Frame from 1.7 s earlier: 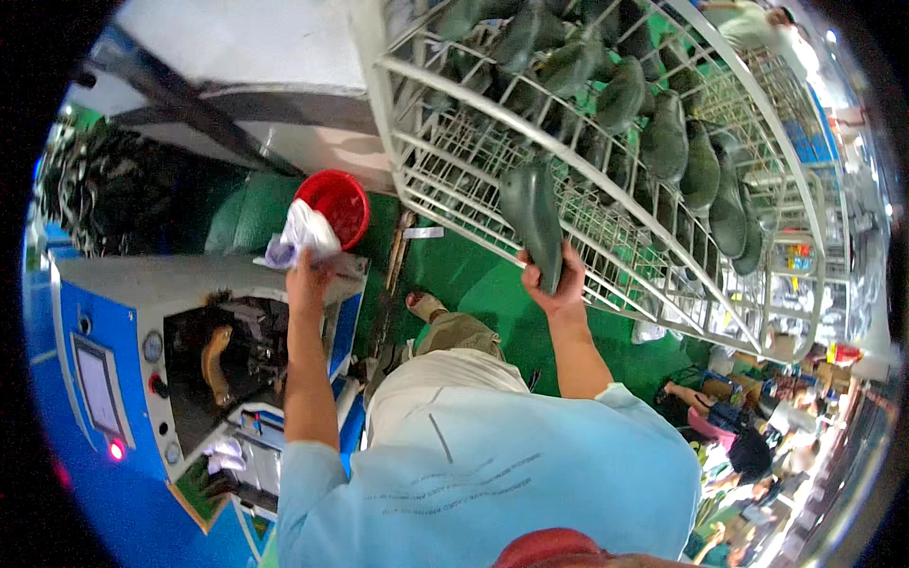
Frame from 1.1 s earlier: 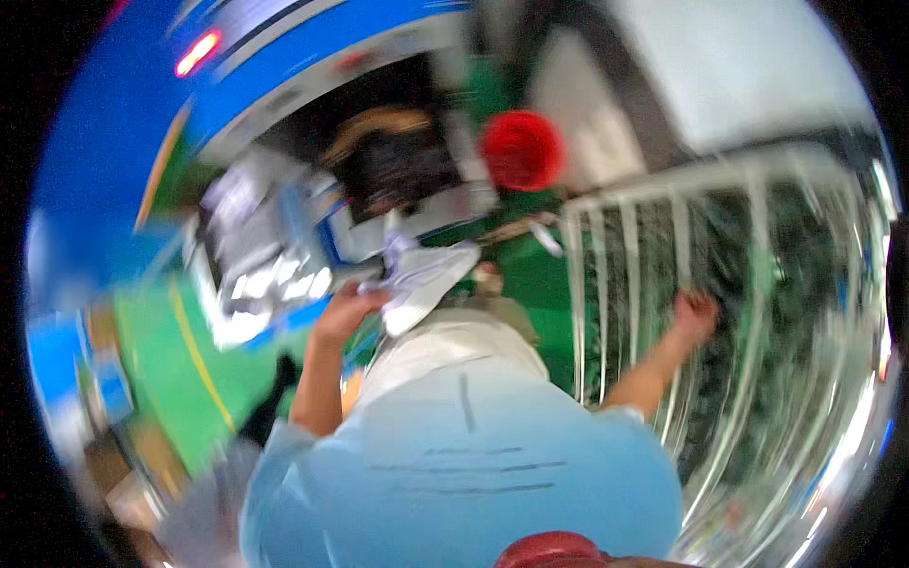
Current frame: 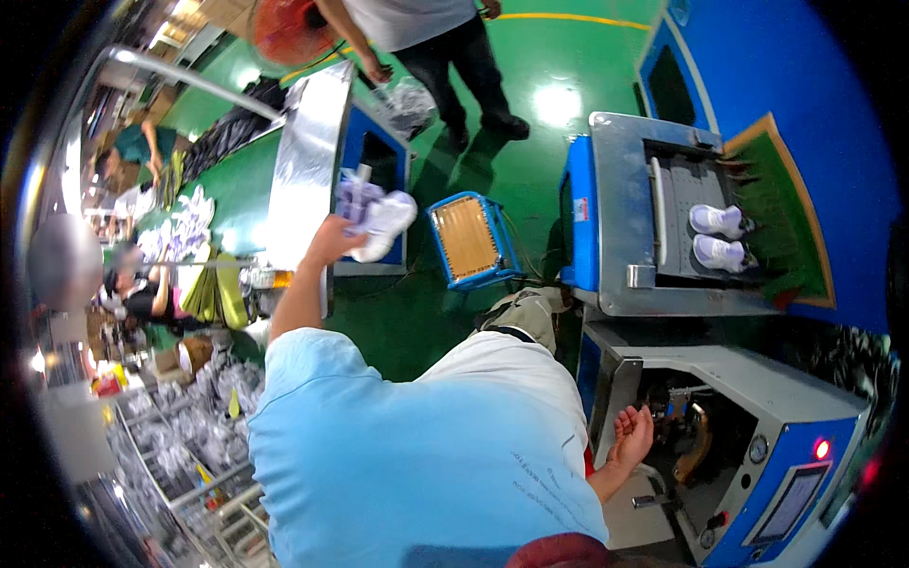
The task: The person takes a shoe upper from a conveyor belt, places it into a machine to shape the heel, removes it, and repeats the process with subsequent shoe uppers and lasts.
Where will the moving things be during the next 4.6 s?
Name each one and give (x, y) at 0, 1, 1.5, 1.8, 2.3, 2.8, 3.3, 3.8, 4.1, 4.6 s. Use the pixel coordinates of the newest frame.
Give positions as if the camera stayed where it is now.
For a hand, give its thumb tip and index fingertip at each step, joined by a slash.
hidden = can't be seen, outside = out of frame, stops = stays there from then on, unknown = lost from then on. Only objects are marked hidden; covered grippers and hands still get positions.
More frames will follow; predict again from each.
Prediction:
white and lavender sneaker: (720, 254) (723, 256) (726, 295) (733, 428) (630, 491) (604, 483) (645, 480) (674, 451) (679, 459) (628, 463)
dark green shoe last: (761, 266) (761, 266) (732, 335) (706, 381) (647, 458) hidden hidden hidden hidden (659, 443)
left hand: (364, 239)/(349, 229) (706, 264)/(717, 242) (706, 289)/(707, 284) (719, 416)/(722, 375) (651, 422)/(638, 425) (613, 443)/(618, 425) (647, 408)/(641, 411) (617, 396)/(619, 400) (626, 391)/(627, 392) (657, 419)/(610, 435)
right hand: (643, 414)/(645, 407) (755, 456)/(771, 473) (738, 435)/(761, 469) (704, 423)/(731, 458) (614, 495)/(636, 474) (592, 493)/(621, 471) (641, 484)/(660, 489) (665, 434)/(687, 461) (660, 436)/(687, 463) (592, 449)/(630, 470)

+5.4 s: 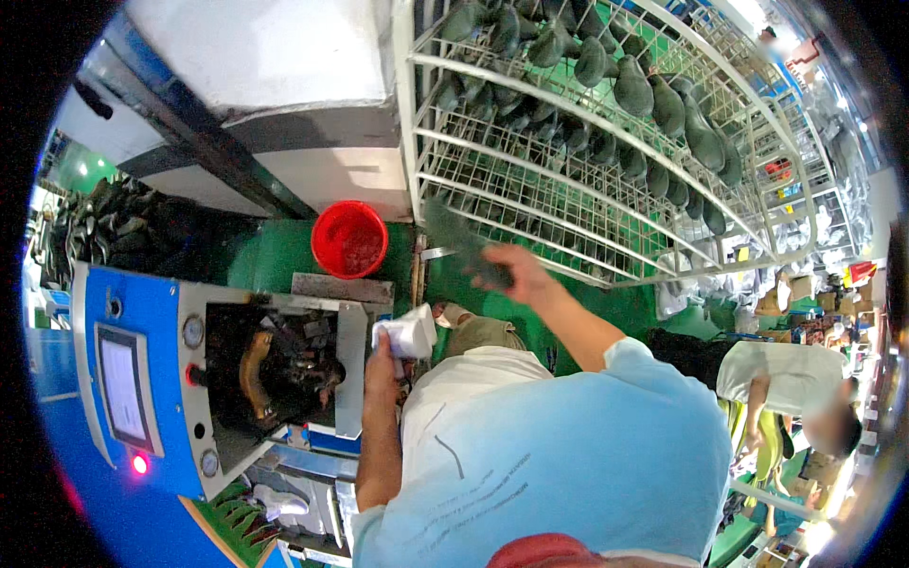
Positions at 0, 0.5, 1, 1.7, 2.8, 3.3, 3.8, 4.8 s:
white and lavender sneaker: (406, 335) (319, 221) (374, 401) (358, 531) stops
white and lavender sneaker: (281, 501) (281, 501) (281, 501) (281, 501) (375, 370) (406, 355) (355, 334) (314, 340)
dark green shoe last: (466, 246) (576, 146) hidden hidden hidden hidden hidden hidden
dark green shoe last: (255, 509) (255, 509) (255, 509) (255, 509) (334, 436) hidden hidden hidden
left hand: (381, 331)/(397, 335) (323, 223)/(318, 237) (362, 424)/(372, 410) (326, 507)/(331, 509) (367, 453)/(354, 445) (346, 426)/(360, 411) (348, 421)/(345, 411) (350, 428)/(355, 421)
right hand: (487, 251)/(473, 249) (594, 144)/(561, 135) (483, 149)/(473, 156) (209, 474)/(182, 451) (319, 410)/(332, 425) (375, 393)/(335, 374) (316, 374)/(295, 338) (303, 381)/(268, 362)

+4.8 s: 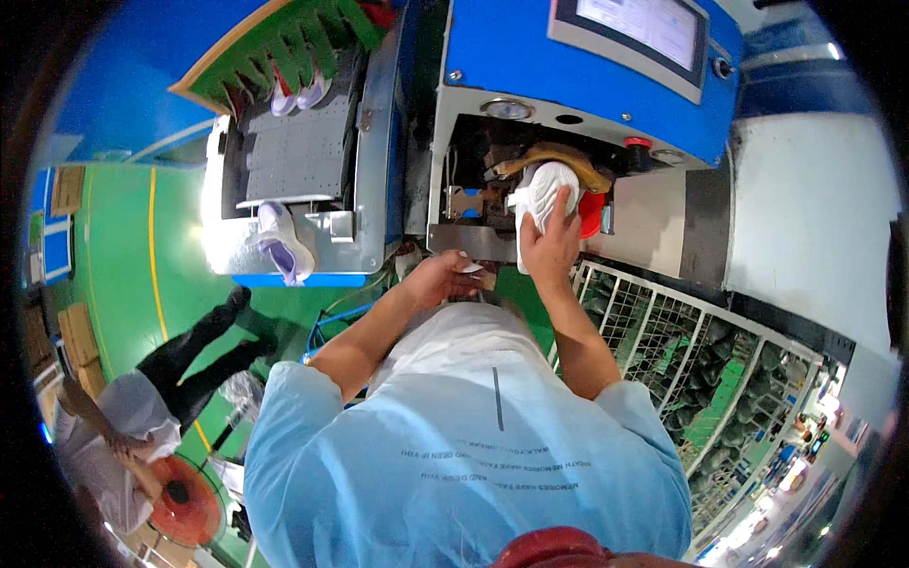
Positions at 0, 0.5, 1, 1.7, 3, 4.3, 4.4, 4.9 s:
white and lavender sneaker: (283, 241) (283, 241) (283, 241) (283, 241) (283, 241) (270, 279) (270, 312) (341, 559)
white and lavender sneaker: (545, 207) (506, 307) (450, 284) (605, 235) (486, 279) (314, 239) (318, 273) (335, 531)
dark green shoe last: hidden (532, 226) (527, 221) (651, 414) hidden hidden hidden hidden
left hand: (466, 259)/(471, 263) (481, 277)/(495, 303) (444, 270)/(459, 281) (637, 199)/(630, 229) (509, 337)/(485, 312) (309, 297)/(301, 288) (314, 336)/(306, 329) (327, 533)/(334, 540)
right hand: (531, 215)/(569, 186) (505, 345)/(525, 304) (518, 236)/(517, 226) (647, 432)/(643, 416) (615, 315)/(601, 313) (510, 298)/(512, 272) (515, 291)/(516, 270) (472, 290)/(469, 264)

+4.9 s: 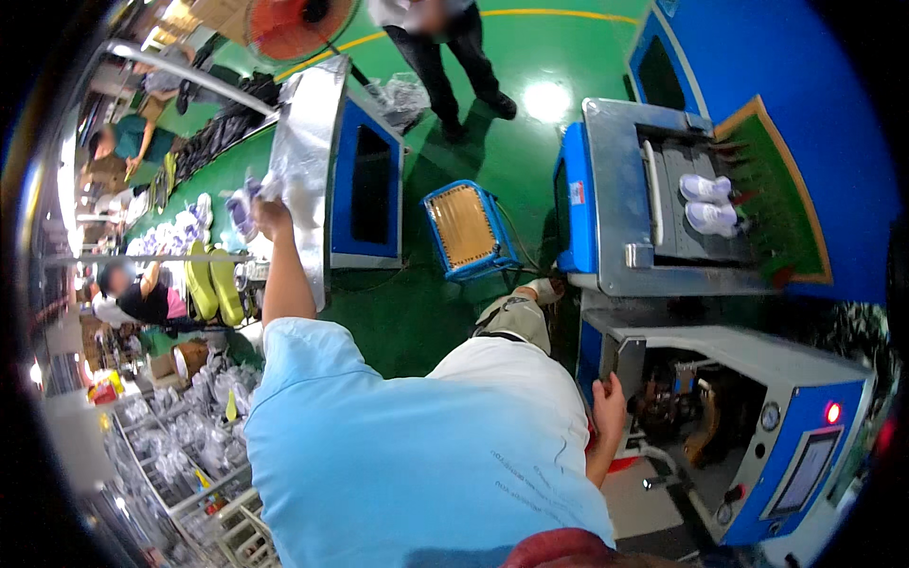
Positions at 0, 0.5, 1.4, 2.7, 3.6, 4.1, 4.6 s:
white and lavender sneaker: (712, 219) (712, 219) (712, 219) (650, 360) (583, 450) (625, 446) (652, 438)
dark green shoe last: hidden hidden (741, 223) hidden (594, 419) (648, 422) hidden
left hand: (276, 193)/(264, 199) (613, 430)/(642, 413) (668, 233)/(676, 217) (669, 393)/(665, 381) (632, 432)/(619, 435) (629, 425)/(637, 421) (644, 416)/(640, 417)
right hand: (597, 381)/(612, 374) (640, 412)/(635, 396) (578, 448)/(574, 440) (635, 422)/(691, 447) (597, 481)/(625, 456) (637, 460)/(648, 456) (671, 430)/(689, 455)

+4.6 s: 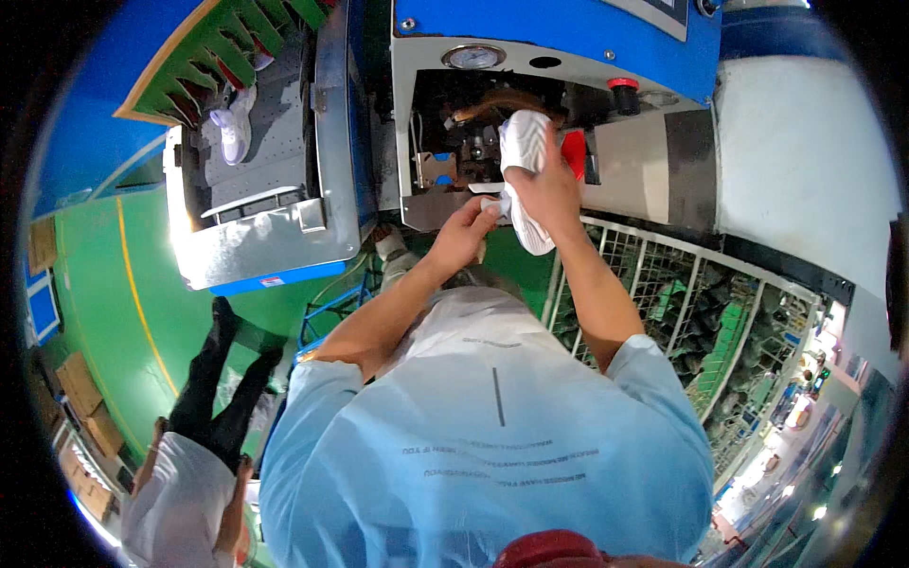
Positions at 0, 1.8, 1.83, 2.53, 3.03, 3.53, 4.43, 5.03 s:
white and lavender sneaker: (527, 179) (450, 253) (456, 257) (585, 215) (502, 265) (265, 235) (244, 245) (244, 245)
white and lavender sneaker: (234, 128) (234, 128) (234, 128) (234, 128) (234, 128) (234, 128) (288, 126) (500, 255)
dark green shoe last: hidden (472, 160) (487, 173) (674, 424) hidden hidden hidden hidden
dark green shoe last: hidden hidden hidden hidden hidden (218, 106) (323, 166) (434, 235)
left hand: (493, 210)/(497, 206) (445, 218)/(457, 243) (456, 219)/(465, 245) (615, 196)/(612, 205) (508, 235)/(506, 226) (276, 280)/(272, 266) (282, 139)/(279, 141) (495, 299)/(465, 236)
right hand: (512, 173)/(554, 128) (533, 222)/(528, 200) (548, 238)/(543, 215) (645, 424)/(654, 411) (668, 408)/(664, 397) (656, 197)/(658, 182) (465, 70)/(513, 18) (522, 252)/(487, 187)

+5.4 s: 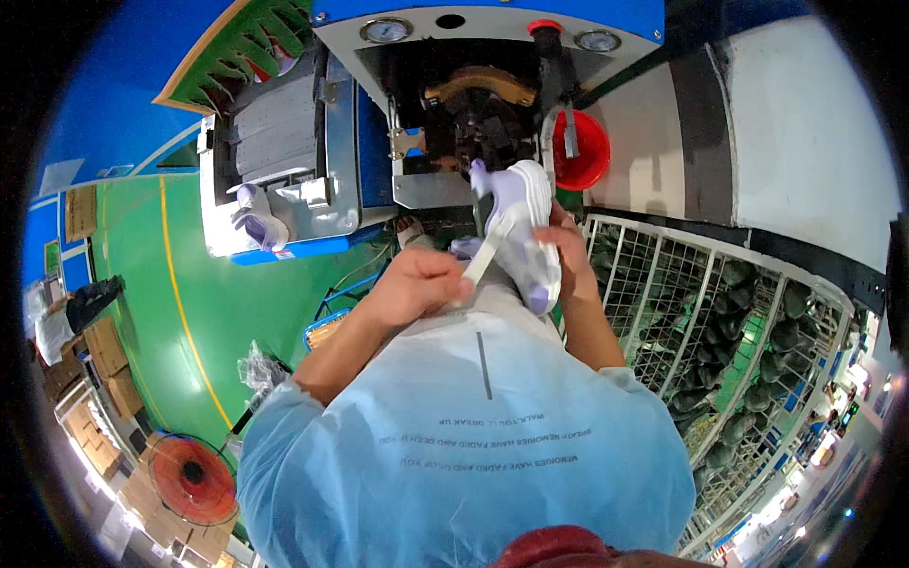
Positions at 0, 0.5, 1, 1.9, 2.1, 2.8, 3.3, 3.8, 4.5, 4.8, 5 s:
white and lavender sneaker: (520, 231) (504, 246) (512, 187) (493, 130) (492, 133) (462, 266) (506, 253) (609, 169) (418, 249) (308, 203) (271, 204)
dark green shoe last: (484, 213) hidden hidden hidden hidden (475, 157) (607, 290) (657, 454) hidden hidden hidden
left hand: (468, 276)/(461, 291) (461, 201)/(470, 211) (456, 202)/(453, 196) (409, 179)/(431, 194) (413, 170)/(441, 188) (423, 209)/(440, 233) (514, 199)/(510, 222) (627, 119)/(620, 147) (394, 258)/(395, 251) (294, 240)/(292, 235) (286, 234)/(282, 234)
right hand: (539, 232)/(520, 199) (513, 250)/(510, 191) (518, 178)/(537, 144) (482, 137)/(496, 94) (484, 160)/(501, 121) (489, 190)/(510, 186) (614, 321)/(611, 299) (646, 459)/(653, 447) (669, 290)/(661, 285) (587, 222)/(579, 220) (525, 218)/(525, 203)

